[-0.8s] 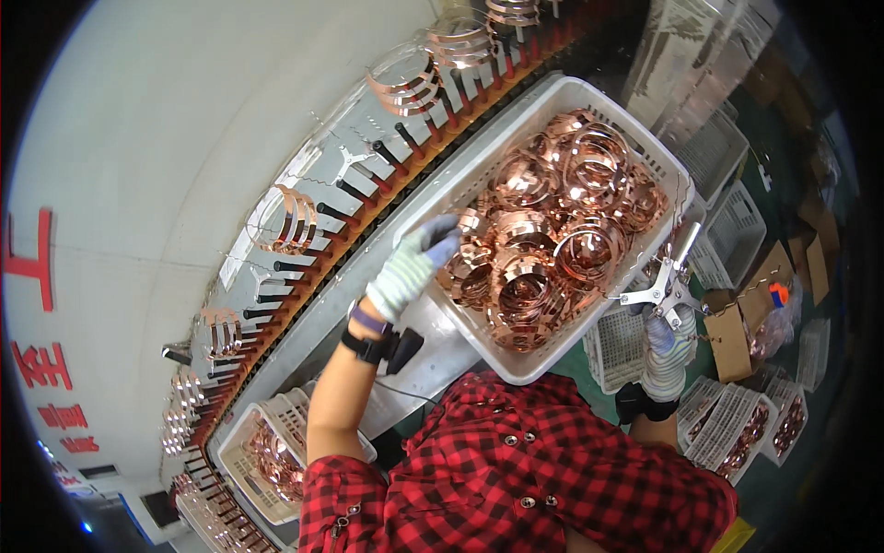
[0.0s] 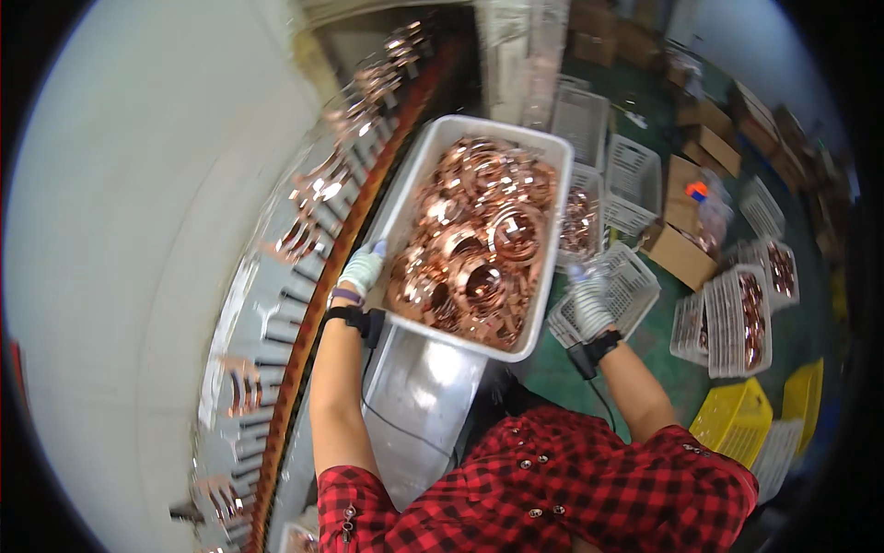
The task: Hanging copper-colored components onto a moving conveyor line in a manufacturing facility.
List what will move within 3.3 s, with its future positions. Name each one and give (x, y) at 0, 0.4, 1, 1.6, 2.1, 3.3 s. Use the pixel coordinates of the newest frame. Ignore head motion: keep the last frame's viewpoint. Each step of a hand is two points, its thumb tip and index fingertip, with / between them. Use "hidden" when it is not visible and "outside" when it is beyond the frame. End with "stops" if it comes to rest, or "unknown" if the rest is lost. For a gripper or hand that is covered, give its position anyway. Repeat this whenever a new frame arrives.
white plastic crate full of copper rings: (474, 238) (496, 247) (539, 234) (686, 233) (714, 265) (731, 251)
silver three-armed metal hanger: (586, 263) (589, 268) (609, 301) (677, 315) (685, 333) hidden
left hand: (387, 244)/(378, 241) (409, 281)/(415, 274) (454, 228)/(464, 226) (629, 178)/(638, 180) (678, 198)/(686, 203) (418, 206)/(421, 210)
right hand: (575, 262)/(576, 257) (562, 269)/(560, 263) (583, 285)/(582, 282) (676, 292)/(672, 292) (684, 311)/(684, 313) (626, 365)/(625, 370)

